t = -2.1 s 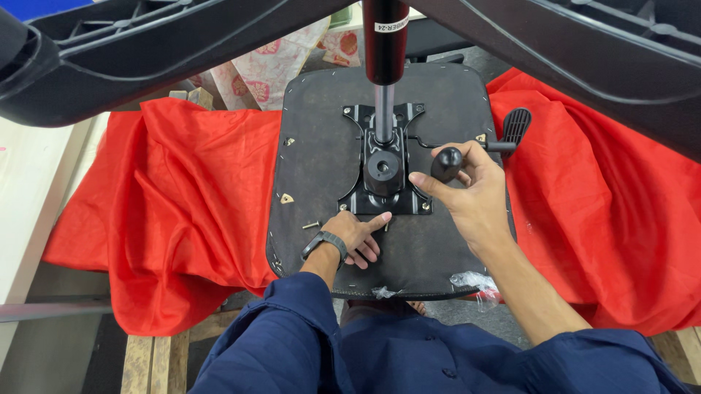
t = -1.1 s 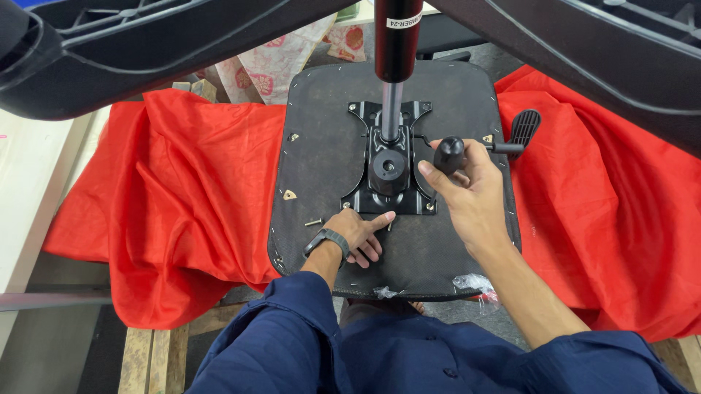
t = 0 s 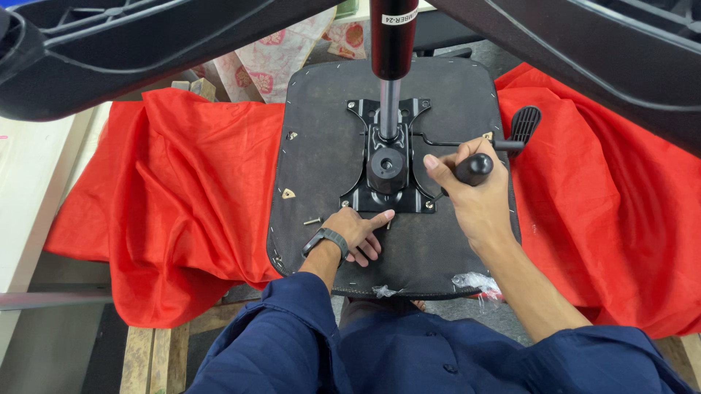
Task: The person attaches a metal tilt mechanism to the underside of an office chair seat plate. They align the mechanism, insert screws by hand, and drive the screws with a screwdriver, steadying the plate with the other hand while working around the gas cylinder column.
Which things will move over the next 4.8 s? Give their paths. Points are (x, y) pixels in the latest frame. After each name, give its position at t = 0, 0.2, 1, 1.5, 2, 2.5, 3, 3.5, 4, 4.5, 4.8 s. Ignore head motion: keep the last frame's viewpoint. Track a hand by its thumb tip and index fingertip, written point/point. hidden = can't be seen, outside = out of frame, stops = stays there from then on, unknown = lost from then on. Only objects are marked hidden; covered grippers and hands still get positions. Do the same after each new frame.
black-handled screwdriver: (467, 174) (465, 168) (466, 171) (449, 162) (450, 166) (455, 176) (459, 164) (452, 167) (445, 177) (449, 170) (450, 169)
left hand: (393, 209)/(375, 249) (393, 210)/(374, 250) (393, 207)/(376, 249) (400, 220)/(379, 248) (428, 194)/(426, 159) (488, 194)/(465, 156) (476, 174)/(477, 138) (475, 167)/(481, 132) (482, 177)/(478, 162) (477, 165)/(475, 142) (479, 164)/(477, 145)
right hand: (425, 163)/(455, 161) (431, 159)/(458, 152) (431, 162)/(454, 163) (423, 175)/(435, 159) (426, 178)/(439, 164) (438, 186)/(449, 173) (448, 181)/(442, 160) (442, 186)/(446, 159) (446, 191)/(447, 167) stops

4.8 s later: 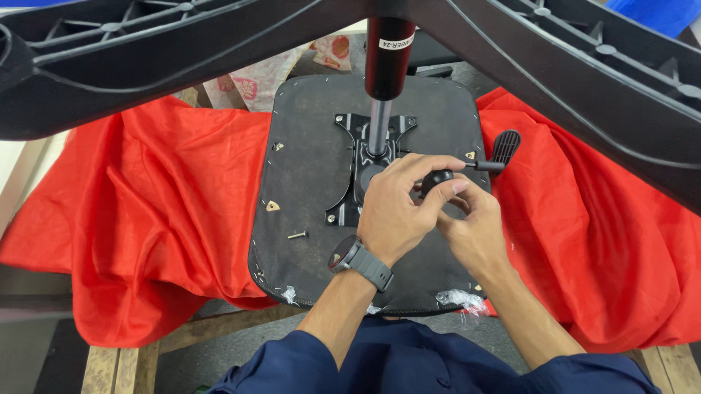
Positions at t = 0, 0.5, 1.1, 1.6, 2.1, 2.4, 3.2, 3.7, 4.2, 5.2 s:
black-handled screwdriver: (434, 186) (437, 188) (439, 194) (440, 186) (438, 188) (437, 185) (429, 169) (432, 182) (431, 195) (408, 187)
left hand: (463, 182)/(461, 165) (466, 184)/(466, 170) (474, 194)/(467, 175) (467, 186)/(463, 166) (472, 194)/(460, 168) (470, 188)/(459, 163) (457, 165)/(449, 145) (459, 183)/(455, 158) (453, 199)/(464, 175) (409, 169)/(423, 154)
right hand: (429, 206)/(430, 184) (430, 206)/(436, 182) (433, 210)/(435, 192) (430, 204)/(431, 181) (432, 209)/(429, 189) (431, 206)/(429, 182) (424, 196)/(417, 176) (426, 202)/(421, 183) (425, 210)/(419, 191) (424, 224)/(430, 192)

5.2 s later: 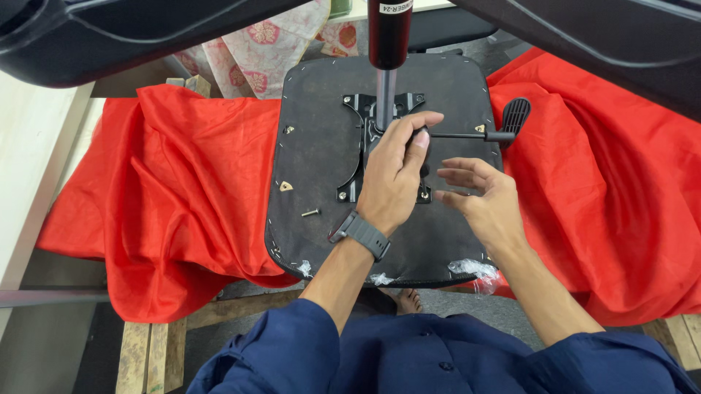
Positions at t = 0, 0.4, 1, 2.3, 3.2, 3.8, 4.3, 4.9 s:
black-handled screwdriver: (422, 155) (433, 156) hidden (334, 160) (334, 164) (327, 167) (339, 155) (337, 164)
left hand: (422, 135)/(436, 121) (450, 104)/(447, 141) (365, 78)/(369, 126) (317, 79)/(319, 131) (324, 90)/(325, 139) (313, 98)/(314, 144) (341, 91)/(339, 130) (317, 104)/(336, 153)
right hand: (439, 198)/(444, 165) (427, 236)/(424, 223) (420, 247)/(418, 238) (421, 246)/(418, 232) stops

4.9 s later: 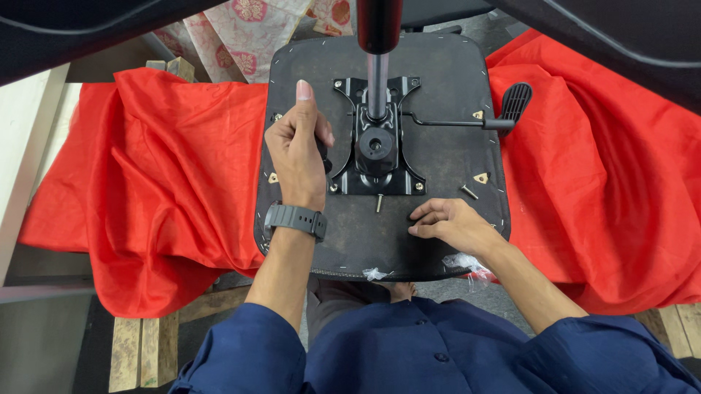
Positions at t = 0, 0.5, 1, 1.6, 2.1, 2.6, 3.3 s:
left hand: (299, 89)/(321, 142) (306, 95)/(315, 129) (312, 98)/(318, 129) (329, 101)/(322, 107) (305, 91)/(323, 125) (331, 97)/(335, 111) (316, 101)/(300, 110)

